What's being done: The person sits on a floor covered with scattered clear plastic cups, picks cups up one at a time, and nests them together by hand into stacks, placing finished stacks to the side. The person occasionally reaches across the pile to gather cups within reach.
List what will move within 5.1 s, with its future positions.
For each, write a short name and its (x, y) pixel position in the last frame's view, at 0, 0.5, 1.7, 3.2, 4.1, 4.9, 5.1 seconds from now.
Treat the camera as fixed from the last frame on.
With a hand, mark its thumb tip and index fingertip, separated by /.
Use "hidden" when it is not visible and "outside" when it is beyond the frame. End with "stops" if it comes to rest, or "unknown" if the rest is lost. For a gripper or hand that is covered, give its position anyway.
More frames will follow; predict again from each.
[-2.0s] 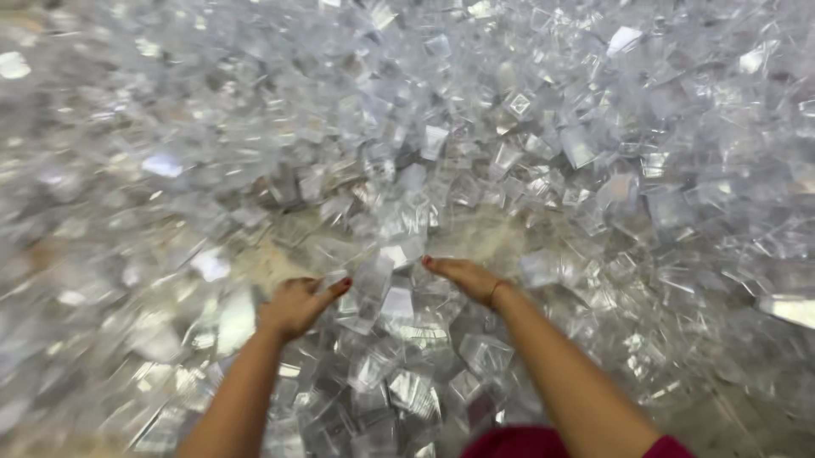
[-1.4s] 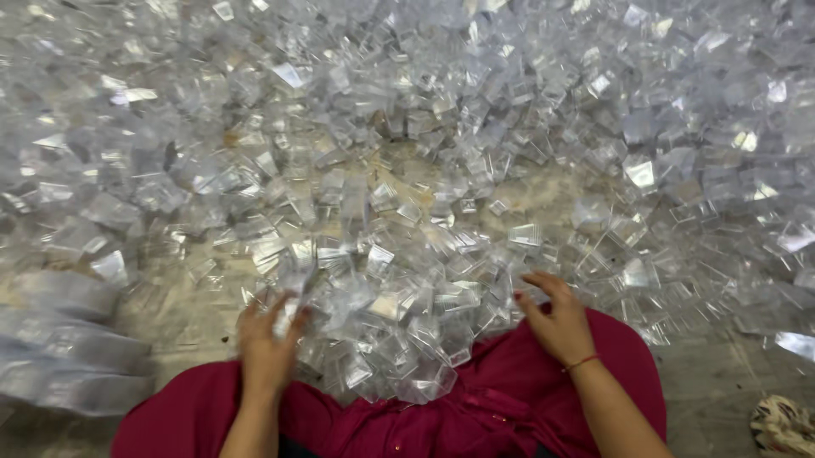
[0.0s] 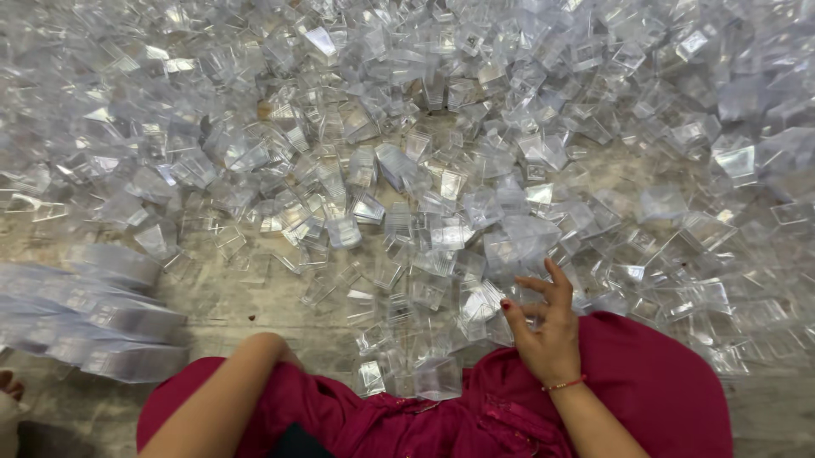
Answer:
stack of nested clear plastic cups: hidden hidden hidden (428, 390) (422, 374) (401, 368) (414, 363)
left hand: (308, 385)/(285, 373) (387, 308)/(359, 290) (453, 371)/(446, 319) (426, 383)/(427, 331) (440, 400)/(424, 326) (370, 341)/(398, 321) (420, 360)/(410, 320)
right hand: (507, 305)/(548, 260) (489, 290)/(511, 264) (475, 377)/(459, 370) (497, 311)/(493, 305) (537, 360)/(523, 340) (536, 330)/(529, 311) (547, 296)/(541, 288)

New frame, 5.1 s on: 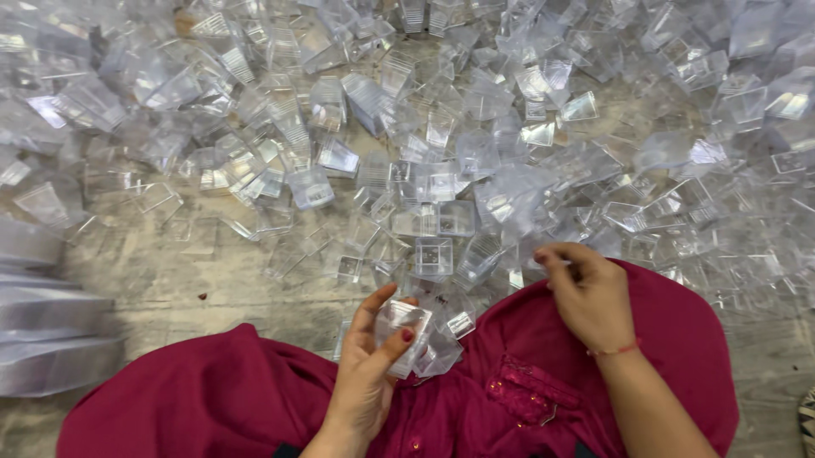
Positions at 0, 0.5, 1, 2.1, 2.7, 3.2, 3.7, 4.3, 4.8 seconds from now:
stack of nested clear plastic cups: (402, 336) (407, 348) (406, 353) (438, 347) (436, 339) (441, 339) (439, 334) (457, 328) (463, 320)
left hand: (410, 334)/(394, 288) (388, 318)/(401, 294) (394, 321)/(405, 301) (435, 347)/(436, 307) (455, 375)/(414, 286) (445, 378)/(410, 295) (415, 348)/(408, 293) (441, 361)/(431, 309) (450, 367)/(440, 309)
right hand: (545, 255)/(537, 247) (510, 290)/(506, 274) (473, 280)/(494, 233) (484, 363)/(463, 335) (490, 338)/(466, 327) (492, 334)/(466, 322) (486, 351)/(464, 340) (489, 338)/(482, 335) (497, 321)/(488, 315)

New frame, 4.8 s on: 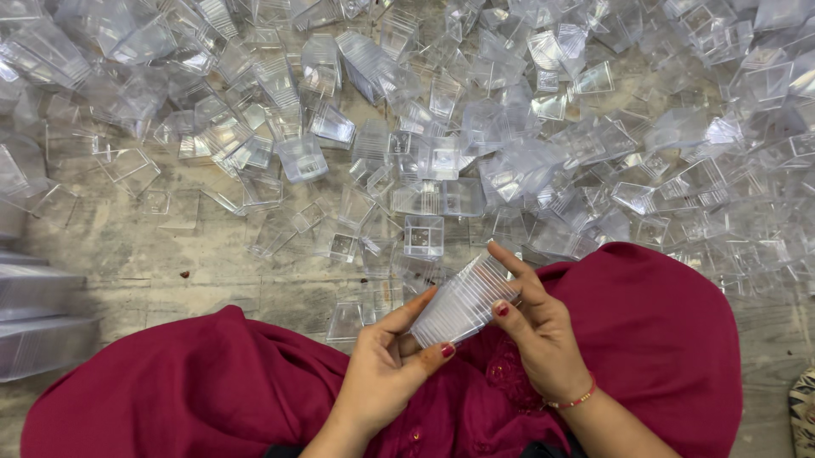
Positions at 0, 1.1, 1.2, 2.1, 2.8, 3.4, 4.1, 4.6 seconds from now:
stack of nested clear plastic cups: (463, 303) (419, 354) (418, 354) (439, 334) (418, 371) (424, 364) (421, 349) (417, 339)
left hand: (449, 351)/(438, 291) (395, 307)/(442, 323) (397, 305)/(444, 323) (452, 344)/(448, 296) (428, 344)/(443, 317) (448, 341)/(446, 301) (424, 329)/(435, 292) (406, 320)/(416, 275)
right hand: (499, 305)/(489, 298) (510, 282)/(495, 294) (507, 280)/(493, 294) (466, 312)/(463, 321) (489, 295)/(471, 301) (487, 315)/(467, 321) (565, 268)/(539, 269) (543, 283)/(522, 271)

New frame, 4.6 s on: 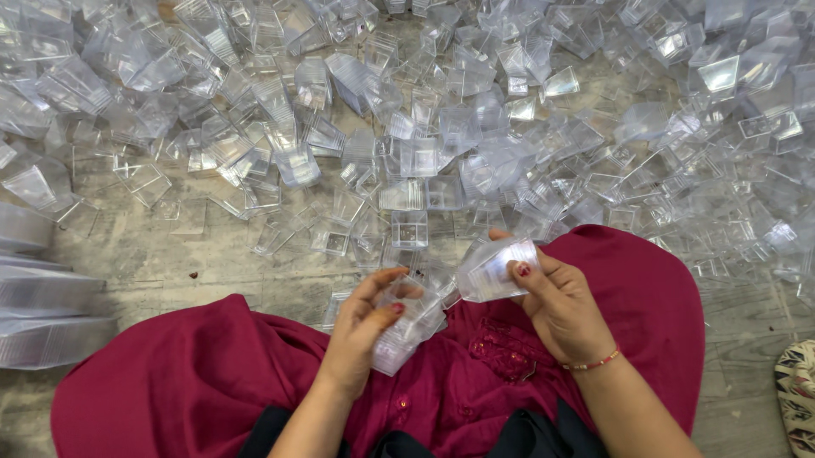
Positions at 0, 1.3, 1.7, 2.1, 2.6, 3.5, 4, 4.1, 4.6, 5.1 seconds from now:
stack of nested clear plastic cups: (407, 327) (419, 340) (410, 340) (420, 347) (428, 352) (384, 331) (396, 326) (402, 329) (416, 352) (416, 348)
clear plastic cup: hidden (438, 282) (428, 282) (438, 290) (441, 293) outside outside hidden hidden hidden
left hand: (396, 309)/(405, 269) (432, 315)/(437, 297) (411, 302)/(428, 294) (414, 310)/(438, 294) (433, 338)/(450, 301) (365, 300)/(404, 271) (374, 296)/(417, 269) (381, 301)/(422, 273) (407, 327)/(435, 296) (398, 310)/(425, 307)
right hand: (521, 268)/(501, 258) (479, 289)/(458, 303) (525, 261)/(502, 275) (495, 271)/(472, 264) (459, 356)/(455, 320) outside outside outside (456, 300)/(459, 279) (459, 273)/(454, 254)

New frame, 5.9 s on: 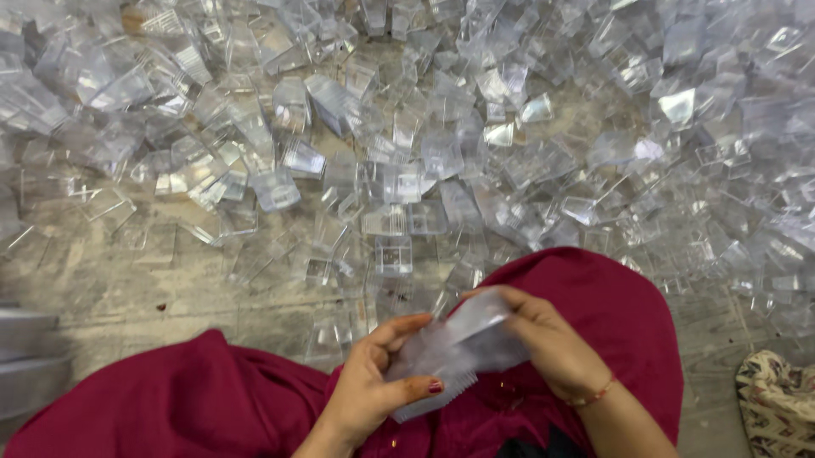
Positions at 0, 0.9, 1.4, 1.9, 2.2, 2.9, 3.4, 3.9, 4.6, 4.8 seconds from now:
stack of nested clear plastic cups: (427, 375) (441, 355) (429, 354) (425, 350) (435, 339) (449, 359) (443, 356) (438, 371) stops
left hand: (434, 388)/(433, 322) (420, 396)/(396, 307) (405, 391)/(413, 333) (371, 348)/(405, 363) (396, 362)/(407, 330) (448, 406)/(428, 332) (435, 403)/(419, 319) (390, 359)/(424, 345) (398, 357)/(426, 344) (398, 356)/(425, 346)
right hand: (501, 318)/(472, 302) (505, 305)/(460, 295) (502, 328)/(456, 279) (521, 307)/(446, 298) (517, 298)/(452, 283) (511, 289)/(455, 305) (482, 327)/(451, 299) (459, 361)/(452, 322) (454, 367)/(453, 326) (453, 370)/(453, 327)

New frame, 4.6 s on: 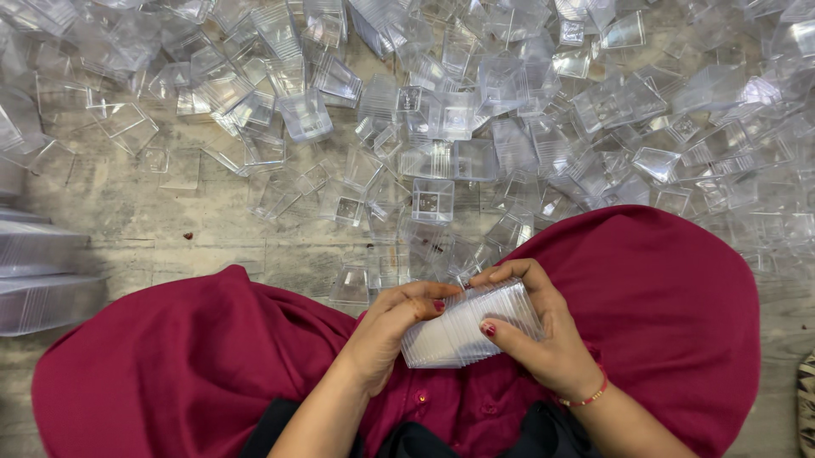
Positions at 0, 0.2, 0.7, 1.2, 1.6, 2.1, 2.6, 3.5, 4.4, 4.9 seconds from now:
stack of nested clear plastic cups: (469, 326) (469, 327) (469, 334) (470, 338) (470, 337) (468, 337) (459, 326) hidden (119, 248) (119, 248)
small stack of clear plastic cups: hidden hidden hidden hidden hidden hidden hidden (515, 272) (459, 302) (454, 305)
left hand: (430, 308)/(459, 297) (430, 307)/(459, 299) (434, 305)/(458, 296) (441, 303)/(459, 292) (440, 303)/(457, 292) (447, 313)/(453, 294) (453, 317)/(445, 289) (204, 216)/(169, 195) (462, 316)/(448, 253) (458, 310)/(458, 276)
right hand: (490, 325)/(492, 282) (488, 327)/(492, 283) (483, 328)/(490, 284) (481, 329)/(488, 282) (476, 331)/(485, 284) (472, 338)/(482, 288) (472, 338)/(473, 282) (540, 259)/(516, 237) (479, 321)/(470, 265) (473, 322)/(461, 267)

